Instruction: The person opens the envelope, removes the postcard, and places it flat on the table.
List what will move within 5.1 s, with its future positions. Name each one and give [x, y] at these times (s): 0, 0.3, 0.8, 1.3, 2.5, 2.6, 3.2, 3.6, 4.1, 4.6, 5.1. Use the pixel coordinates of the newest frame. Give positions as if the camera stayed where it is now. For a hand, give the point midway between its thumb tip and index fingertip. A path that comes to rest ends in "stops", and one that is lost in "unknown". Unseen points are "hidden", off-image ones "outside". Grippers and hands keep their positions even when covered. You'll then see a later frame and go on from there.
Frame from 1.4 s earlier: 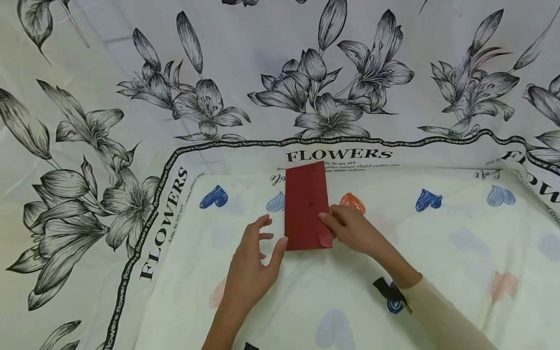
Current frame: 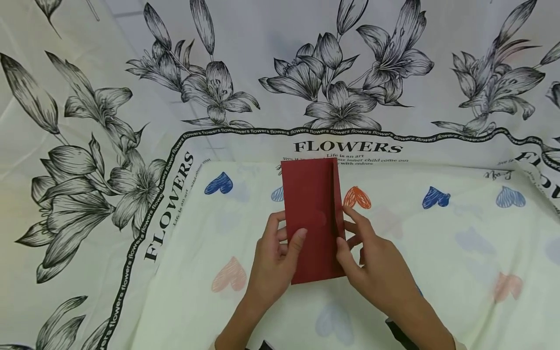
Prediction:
red envelope: [313, 221] [312, 216] [314, 212] [312, 212] [305, 216] [302, 216] [280, 208] [267, 207] [272, 211] [274, 214] [282, 218]
green postcard with three lines of text: hidden hidden [329, 210] [327, 211] [334, 226] [334, 224] [354, 213] [375, 202] [373, 201] [370, 208] [371, 210]
left hand: [297, 224] [291, 221] [287, 221] [285, 222] [279, 223] [276, 222] [252, 213] [238, 210] [242, 213] [245, 216] [252, 218]
right hand: [335, 226] [349, 223] [358, 221] [357, 218] [342, 223] [346, 222] [377, 207] [395, 196] [390, 196] [385, 203] [385, 206]

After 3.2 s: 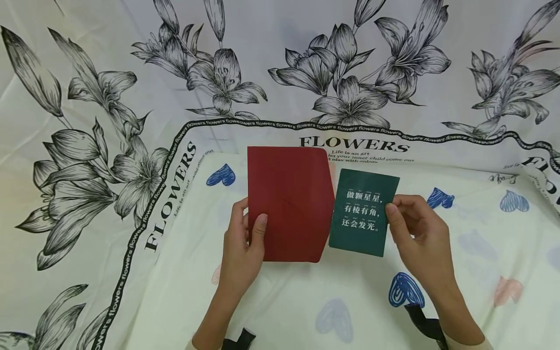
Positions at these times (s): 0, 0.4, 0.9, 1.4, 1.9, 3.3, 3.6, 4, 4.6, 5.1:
red envelope: [287, 204] [274, 202] [279, 207] [281, 210] [289, 214] [310, 229] [312, 229] [314, 231] [308, 233] [282, 252]
green postcard with three lines of text: [363, 212] [383, 201] [380, 201] [375, 207] [376, 209] stops
left hand: [258, 208] [243, 205] [248, 208] [251, 211] [258, 213] [290, 223] [295, 224] [290, 220] [293, 234] [278, 238]
right hand: [386, 207] [403, 196] [396, 196] [390, 203] [390, 206] [331, 227] [329, 231] [331, 233] [319, 233] [298, 250]

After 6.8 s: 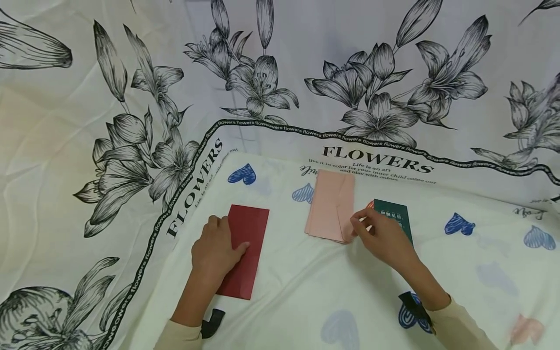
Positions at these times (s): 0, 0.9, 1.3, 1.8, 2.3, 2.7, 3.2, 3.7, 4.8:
pink envelope: [331, 206] [334, 205] [339, 206] [336, 222] [331, 245] [328, 244] [325, 245] [326, 241] [330, 239]
left hand: [228, 234] [275, 242] [285, 243] [309, 239] [311, 232] [314, 235] [313, 237] [306, 233] [302, 229]
right hand: [347, 221] [351, 206] [356, 207] [354, 225] [347, 250] [338, 249] [340, 252] [355, 251] [373, 240]

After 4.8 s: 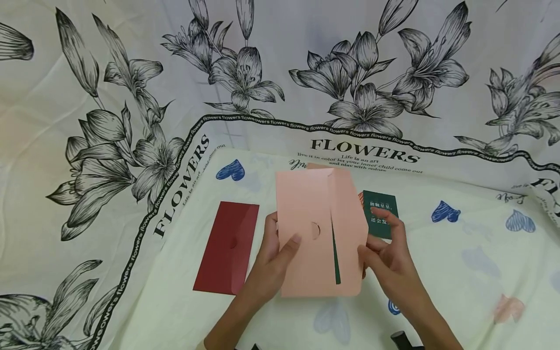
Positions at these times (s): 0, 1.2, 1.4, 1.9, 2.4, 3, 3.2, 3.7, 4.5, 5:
pink envelope: [318, 232] [321, 233] [317, 233] [314, 230] [309, 228] [299, 222] [296, 222] [295, 224] stops
green postcard with four lines of text: [337, 258] [342, 252] [343, 243] [347, 238] [350, 234] [368, 229] [382, 227] [414, 223] [440, 222] [437, 220]
left hand: [289, 223] [302, 232] [297, 231] [294, 228] [288, 225] [277, 220] stops
right hand: [360, 231] [340, 247] [346, 244] [357, 238] [368, 231] [391, 225] [406, 225] [437, 224] [459, 226] [459, 218]

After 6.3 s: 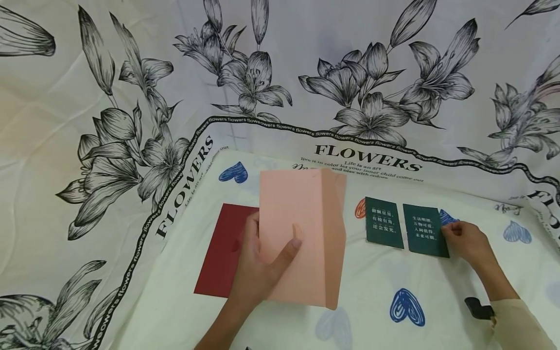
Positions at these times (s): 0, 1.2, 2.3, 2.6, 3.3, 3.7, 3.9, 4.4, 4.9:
pink envelope: [300, 237] [331, 257] [339, 257] [339, 256] [334, 253] [332, 254] [331, 253] [313, 251] [252, 240]
left hand: [280, 226] [317, 244] [323, 241] [321, 242] [320, 246] [320, 245] [321, 246] [300, 240] [240, 227]
right hand: [447, 231] [355, 248] [354, 249] [352, 247] [343, 245] [339, 244] [336, 246] [330, 249] [350, 231]

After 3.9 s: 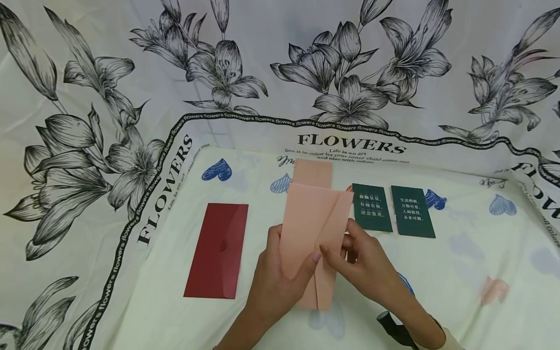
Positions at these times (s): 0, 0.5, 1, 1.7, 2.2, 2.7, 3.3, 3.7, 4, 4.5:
pink envelope: [313, 246] [296, 245] [235, 239] [220, 244] [220, 246] stops
pink envelope: [313, 173] [313, 173] [313, 173] [313, 173] [313, 173] [313, 173] [313, 173] [312, 196] [313, 194] [316, 191]
left hand: [302, 240] [282, 235] [222, 227] [204, 234] [203, 236] [202, 235] [209, 237] [224, 235] [229, 235] [234, 236]
right hand: [319, 239] [313, 242] [334, 222] [334, 205] [332, 202] [332, 200] [327, 196] [322, 194] [323, 193] [326, 192]

